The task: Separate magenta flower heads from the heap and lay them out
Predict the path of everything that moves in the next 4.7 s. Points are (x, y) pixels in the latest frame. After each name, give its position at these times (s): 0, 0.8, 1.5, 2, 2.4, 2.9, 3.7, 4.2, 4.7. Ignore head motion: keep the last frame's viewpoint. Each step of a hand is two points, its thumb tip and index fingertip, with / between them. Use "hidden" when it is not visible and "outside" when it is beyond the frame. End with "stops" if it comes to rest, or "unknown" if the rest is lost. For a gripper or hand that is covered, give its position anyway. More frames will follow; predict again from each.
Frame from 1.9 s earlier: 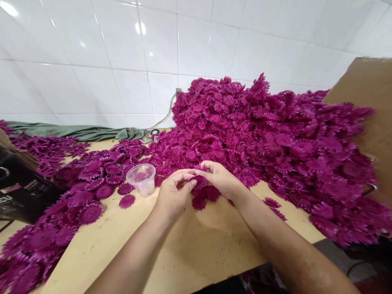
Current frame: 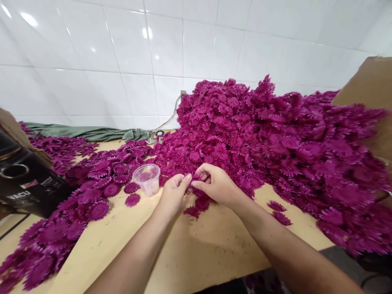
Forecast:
stack of magenta flower heads: (193, 180) (190, 177) (187, 177) (194, 176) (190, 179) (184, 180) (188, 177) (182, 174) (190, 175)
left hand: (196, 174)/(190, 187) (195, 175)/(190, 173) (198, 176)/(192, 180) (199, 175)/(192, 184) (193, 176)/(186, 184) (186, 167)/(181, 184) (192, 176)/(188, 185) (187, 167)/(180, 184) (193, 169)/(184, 185)
right hand: (193, 183)/(195, 180) (207, 175)/(202, 170) (200, 166)/(199, 159) (199, 164)/(200, 167) (222, 142)/(220, 144) (185, 182)/(187, 181) (192, 172)/(191, 171) (200, 160)/(203, 161) (196, 162)/(201, 168)

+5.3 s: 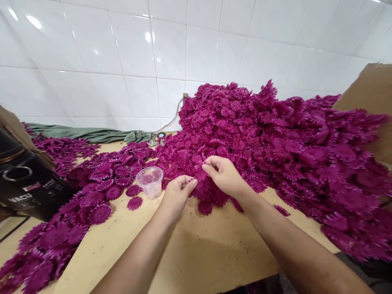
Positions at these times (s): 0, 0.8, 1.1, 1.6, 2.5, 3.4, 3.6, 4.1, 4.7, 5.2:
left hand: (204, 180)/(198, 186) (201, 178)/(195, 186) (199, 180)/(191, 192) (198, 179)/(191, 188) (194, 178)/(196, 180) (192, 177)/(184, 191) (194, 174)/(190, 187) (198, 179)/(191, 188) (199, 179)/(191, 186) (195, 172)/(189, 187)
right hand: (203, 165)/(205, 170) (199, 180)/(195, 179) (200, 178)/(191, 178) (224, 145)/(223, 147) (192, 177)/(203, 173) (196, 174)/(198, 174) (192, 179)/(192, 180) (219, 148)/(217, 151) (195, 182)/(196, 180) (203, 166)/(205, 166)

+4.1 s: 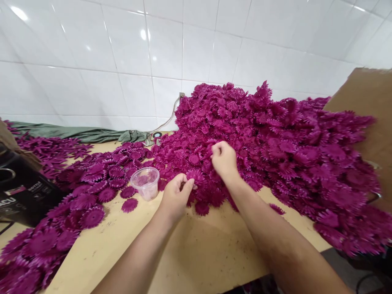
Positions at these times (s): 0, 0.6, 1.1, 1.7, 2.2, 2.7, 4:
left hand: (196, 180)/(189, 189) (197, 180)/(189, 187) (193, 173)/(186, 188) (195, 178)/(196, 177) (194, 176)/(179, 189) (197, 172)/(190, 180) (197, 178)/(194, 183)
right hand: (216, 149)/(215, 151) (193, 183)/(194, 181) (200, 167)/(203, 167) (193, 184)/(198, 177) (189, 185)/(194, 180) (199, 159)/(202, 162) (218, 152)/(218, 148)

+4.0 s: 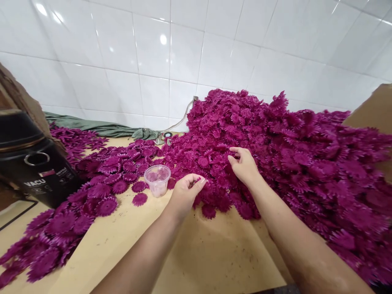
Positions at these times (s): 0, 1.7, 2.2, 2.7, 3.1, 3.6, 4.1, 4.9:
stack of magenta flower heads: hidden hidden (108, 195) (170, 157) (206, 166) (211, 177) (237, 190) (237, 186)
left hand: (210, 180)/(204, 184) (203, 190)/(208, 180) (207, 197)/(210, 192) (205, 191)/(207, 190) (198, 177)/(200, 173) (214, 176)/(211, 174) (243, 186)/(236, 186) (235, 181)/(229, 176)
right hand: (229, 157)/(229, 153) (193, 153)/(189, 152) (106, 202)/(110, 192) (165, 157)/(163, 160) (207, 161)/(212, 176) (208, 173)/(211, 183) (229, 188)/(237, 202) (235, 183)/(241, 198)

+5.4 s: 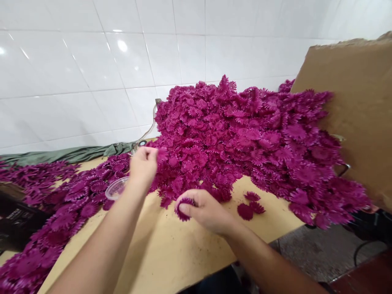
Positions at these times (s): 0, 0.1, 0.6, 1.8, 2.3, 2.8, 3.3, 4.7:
stack of magenta flower heads: (184, 208) (185, 208) (193, 184) (192, 190) (185, 203) (203, 198) (192, 192) (188, 189)
left hand: (160, 153)/(161, 156) (156, 152)/(155, 153) (198, 185)/(196, 178) (189, 178)/(188, 180) (161, 156)/(163, 158) (186, 165)/(182, 169) (194, 182)/(192, 181) (158, 165)/(156, 165)
right hand: (181, 206)/(178, 207) (185, 205)/(179, 204) (195, 174)/(195, 187) (185, 190)/(189, 194) (186, 212)/(188, 220) (198, 202)/(194, 203) (188, 189)/(186, 189) (183, 188)/(178, 188)

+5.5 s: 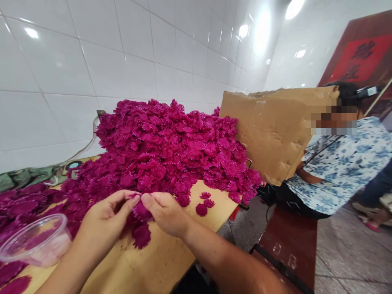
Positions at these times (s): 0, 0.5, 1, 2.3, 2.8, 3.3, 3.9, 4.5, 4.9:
stack of magenta flower heads: (142, 207) (143, 219) (164, 204) (169, 218) (169, 204) (171, 217) (176, 201) (182, 208) (175, 203)
left hand: (143, 197)/(140, 201) (100, 174)/(98, 177) (152, 230)/(152, 242) (108, 178)/(107, 175) (171, 204)/(172, 199) unknown
right hand: (140, 198)/(149, 214) (139, 217)/(146, 221) (156, 208)/(153, 207) (159, 220)/(159, 222) (167, 189)/(173, 208) (161, 213)/(163, 213) (176, 186)/(174, 204) (171, 212)/(173, 211) (168, 192)/(177, 207)

